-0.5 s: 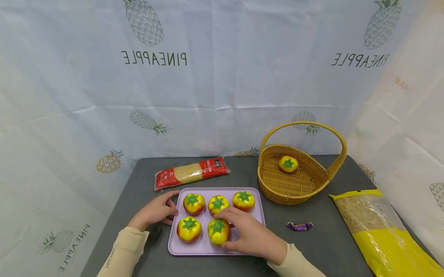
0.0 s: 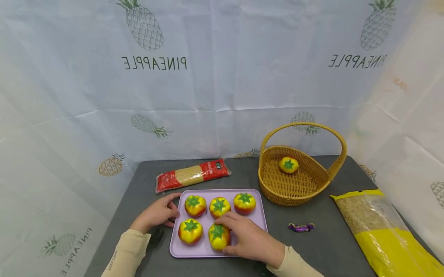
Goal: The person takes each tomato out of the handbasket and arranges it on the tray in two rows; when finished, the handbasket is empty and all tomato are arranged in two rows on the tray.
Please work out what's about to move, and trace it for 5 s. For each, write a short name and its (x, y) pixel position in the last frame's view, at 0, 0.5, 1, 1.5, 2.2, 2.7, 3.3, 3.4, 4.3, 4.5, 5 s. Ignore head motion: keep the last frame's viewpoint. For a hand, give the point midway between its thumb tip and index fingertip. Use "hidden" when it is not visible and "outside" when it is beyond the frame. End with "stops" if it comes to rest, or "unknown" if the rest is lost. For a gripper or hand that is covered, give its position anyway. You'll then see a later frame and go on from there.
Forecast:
right hand: (217, 241) (217, 240) (218, 240) (219, 241) (225, 232) (234, 217) (279, 173) (283, 170) (288, 164) stops

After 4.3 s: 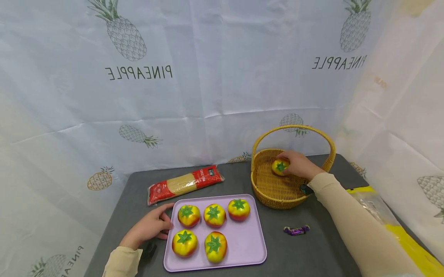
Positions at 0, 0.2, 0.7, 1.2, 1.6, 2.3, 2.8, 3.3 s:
yellow-red tomato: (281, 167) (280, 167) (279, 167) (278, 167) (275, 174) (249, 212) (241, 232) (240, 236)
right hand: (280, 167) (279, 167) (279, 169) (278, 168) (274, 175) (248, 216) (239, 236) (238, 241)

